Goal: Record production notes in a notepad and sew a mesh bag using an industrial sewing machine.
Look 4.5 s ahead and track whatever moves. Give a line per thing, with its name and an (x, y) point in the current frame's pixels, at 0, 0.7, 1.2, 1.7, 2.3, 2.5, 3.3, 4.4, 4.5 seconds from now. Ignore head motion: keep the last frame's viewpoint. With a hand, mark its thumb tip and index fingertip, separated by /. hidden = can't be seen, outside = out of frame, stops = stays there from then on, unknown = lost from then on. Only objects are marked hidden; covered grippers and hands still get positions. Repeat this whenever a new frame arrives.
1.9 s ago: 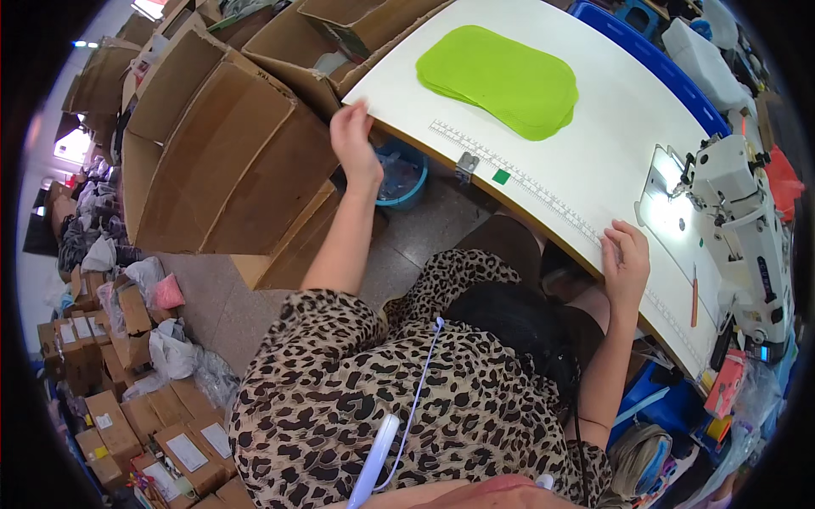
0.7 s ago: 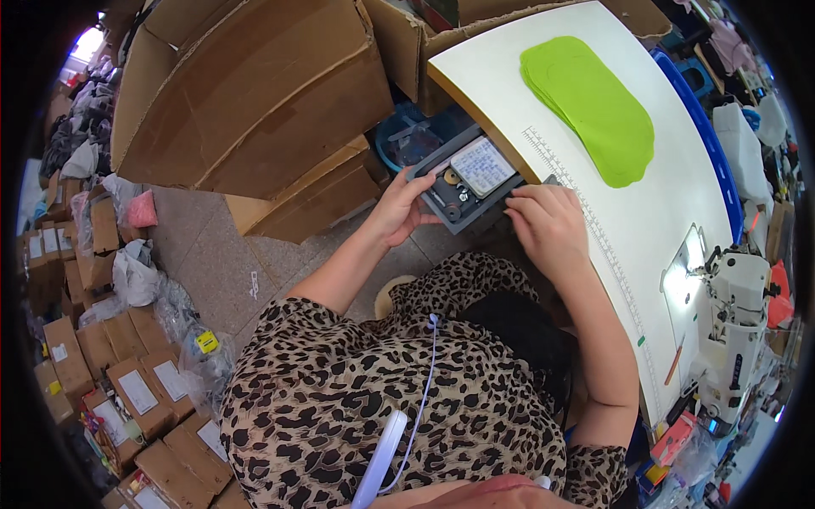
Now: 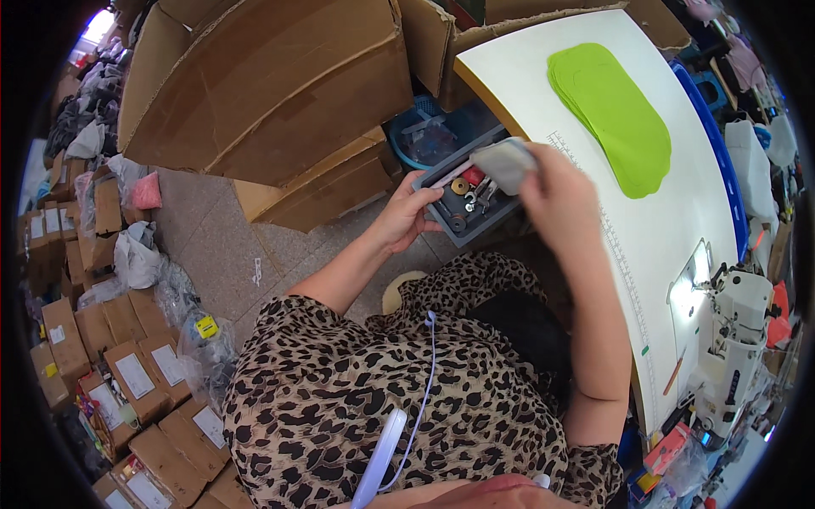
gray plastic drawer: (471, 190) (473, 184) (477, 182) (467, 176) (467, 173) (465, 173) stops
small spiral notepad: (504, 164) (622, 235) (624, 231) (628, 265) (637, 263) (637, 261) (634, 259) (640, 260) (640, 261)
right hand: (531, 175)/(530, 148) (634, 252)/(656, 221) (593, 272)/(630, 228) (651, 254)/(648, 247) (623, 301)/(641, 279) (628, 299)/(641, 278) (617, 296)/(640, 264) (675, 263)/(687, 255) (671, 266)/(681, 259)

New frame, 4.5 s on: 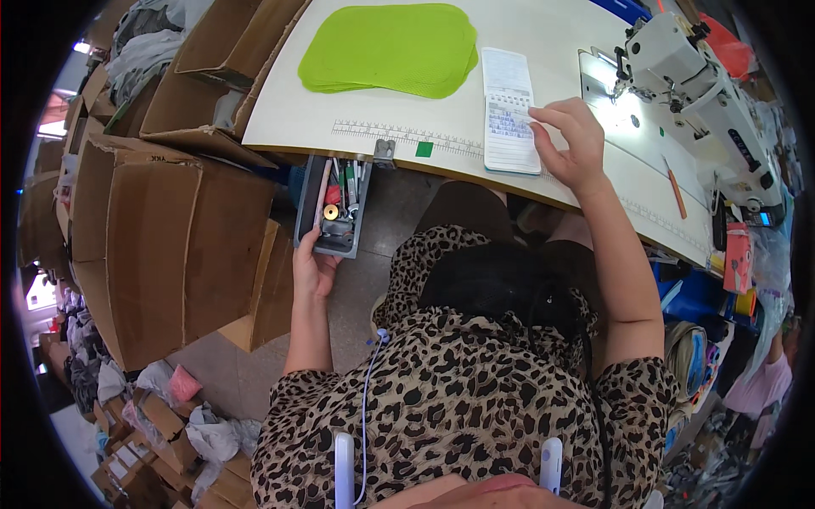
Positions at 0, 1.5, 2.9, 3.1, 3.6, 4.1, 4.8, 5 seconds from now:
gray plastic drawer: (334, 205) (331, 205) (331, 204) (331, 205) (321, 199) (322, 194) (347, 210) (353, 208)
small spiral notepad: (512, 136) (510, 136) (508, 174) (507, 183) (520, 171) (556, 139) stops
pink pen: (322, 193) (322, 193) (322, 193) (322, 193) (322, 193) (322, 193) (331, 199) (346, 206)
right hand: (548, 110)/(546, 94) (529, 155)/(522, 120) (510, 184)/(511, 122) (508, 193)/(510, 130) (525, 169)/(514, 104) (453, 142)/(449, 102) (353, 209)/(341, 203) (355, 207)/(346, 202)

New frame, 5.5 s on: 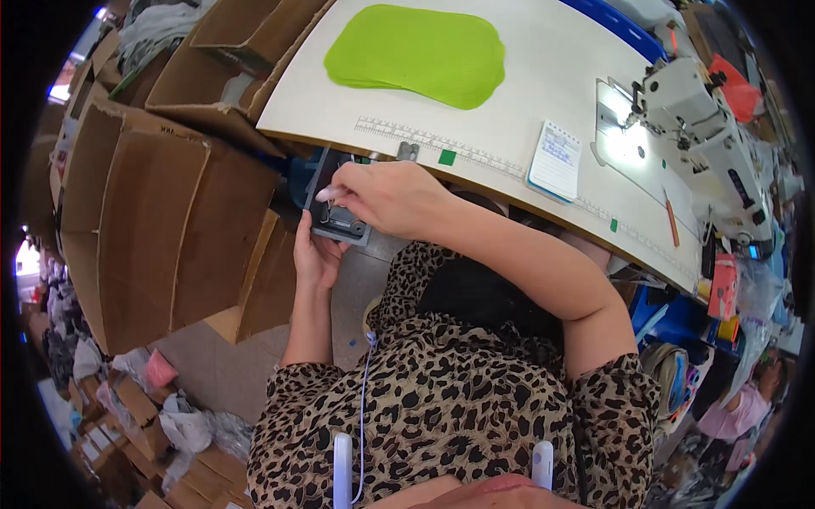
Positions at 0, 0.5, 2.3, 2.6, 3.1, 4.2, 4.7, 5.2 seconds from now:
small spiral notepad: (555, 162) (555, 162) (539, 162) stops
pink pen: (334, 192) (595, 119) (578, 125) (576, 133) (577, 146) (576, 137) (576, 138) (589, 140)
left hand: (304, 209)/(327, 193) (309, 144)/(340, 132) (531, 208)/(532, 171) (535, 205)/(533, 167) (560, 192)/(547, 135) (529, 211)/(531, 176) stops
right hand: (344, 201)/(349, 188) (583, 131)/(586, 121) (552, 104)/(531, 118) (535, 124)/(547, 131) (534, 125)/(541, 123) (532, 127)/(547, 135) (533, 129)/(548, 136) (543, 125)/(557, 134)

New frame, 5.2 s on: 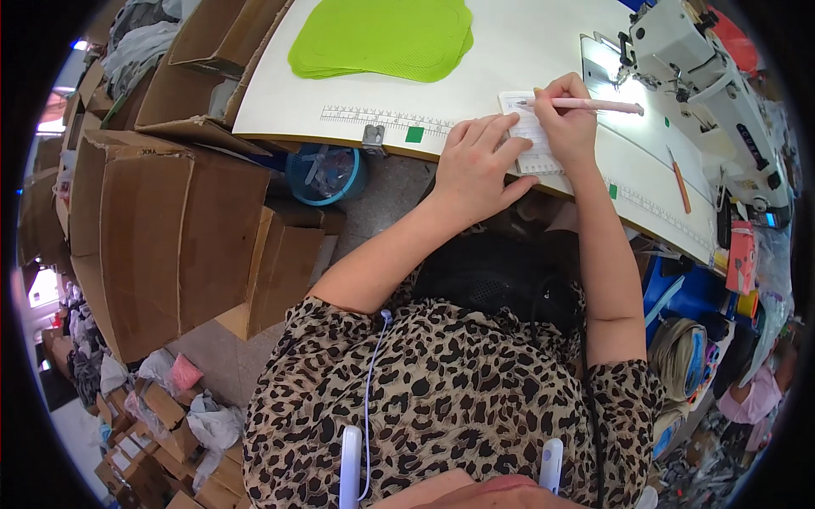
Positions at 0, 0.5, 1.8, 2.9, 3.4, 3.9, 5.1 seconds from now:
gray plastic drawer: hidden hidden hidden (332, 156) (333, 168) (337, 169) (335, 174)
small spiral notepad: (530, 132) (531, 132) (531, 131) (538, 136) (540, 137) (391, 207) (334, 163)
pink pen: (583, 103) (580, 100) (593, 102) (562, 130) (558, 193) (461, 239) (359, 207)
left hand: (529, 178)/(527, 146) (526, 179)/(523, 145) (518, 184)/(524, 142) (298, 159)/(320, 152) (296, 180)/(316, 173) (300, 188)/(315, 180) (300, 195)/(324, 181)
right hand: (532, 91)/(549, 99) (538, 85)/(548, 95) (549, 82)/(558, 92) (551, 109)/(553, 91) (546, 188)/(556, 174) (432, 233)/(426, 225) (349, 193)/(344, 177)

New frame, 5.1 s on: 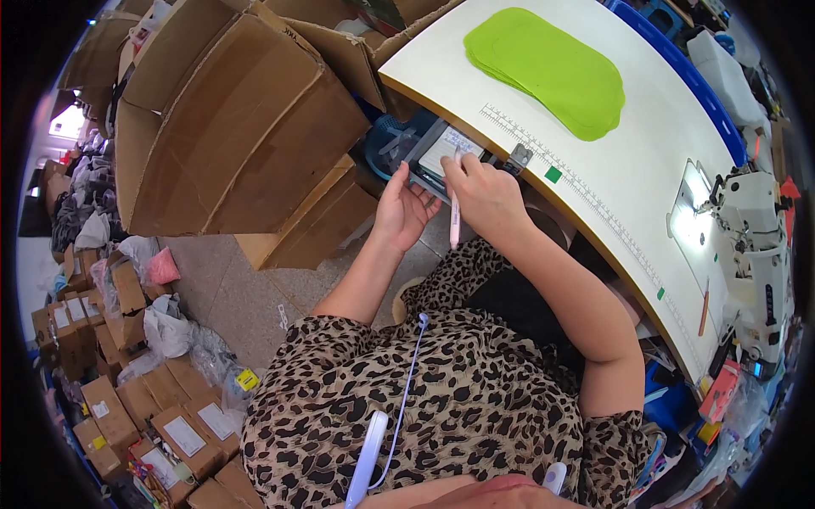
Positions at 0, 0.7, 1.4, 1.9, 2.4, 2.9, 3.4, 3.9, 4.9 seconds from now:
small spiral notepad: (451, 153) (444, 161) (630, 208) stops
pink pen: (455, 204) (469, 186) (675, 269) (651, 274) (669, 191) (685, 202) (680, 224) (707, 255) (709, 236)
left hand: (401, 163)/(426, 162) (393, 159)/(426, 160) (425, 114)/(447, 116) (549, 199)/(555, 165) (602, 238)/(610, 226) (602, 239)/(607, 227) (604, 242)/(610, 231) (600, 241)/(607, 230) (597, 238)/(603, 228)
right hand: (451, 186)/(456, 170) (467, 165)/(470, 156) (670, 233)/(666, 216) (639, 249)/(654, 227) (637, 173)/(624, 180) (658, 181)/(657, 188) (660, 196)/(662, 207) (703, 223)/(701, 226) (694, 202)/(692, 206)

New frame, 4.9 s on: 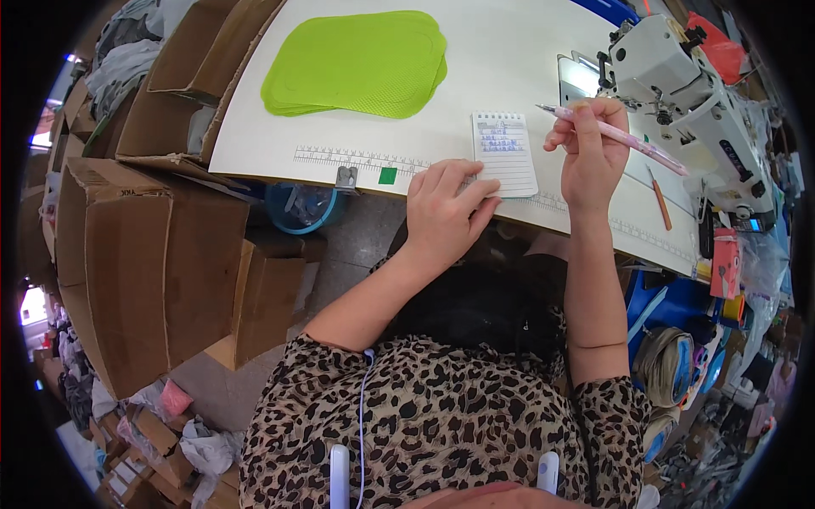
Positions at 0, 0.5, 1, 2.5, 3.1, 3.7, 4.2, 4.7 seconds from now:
small spiral notepad: (504, 154) (499, 154) (503, 153) (504, 154) (480, 147) (494, 139) (505, 151) (500, 142)
pink pen: (611, 134) (556, 151) (572, 140) (587, 154) (713, 342) (704, 475) (564, 129) (555, 137)
left hand: (491, 200)/(489, 187) (494, 204)/(493, 190) (500, 201)/(499, 187) (493, 198)/(492, 186) (463, 188)/(465, 174) (469, 182)/(471, 169) (493, 193)/(492, 181) (495, 190)/(495, 177)
right hand: (571, 106)/(573, 111) (500, 139)/(520, 148) (516, 129)/(531, 138) (585, 126)/(612, 98) (703, 465)/(711, 434) (688, 491)/(700, 467) (532, 107)/(497, 120) (497, 131)/(516, 140)

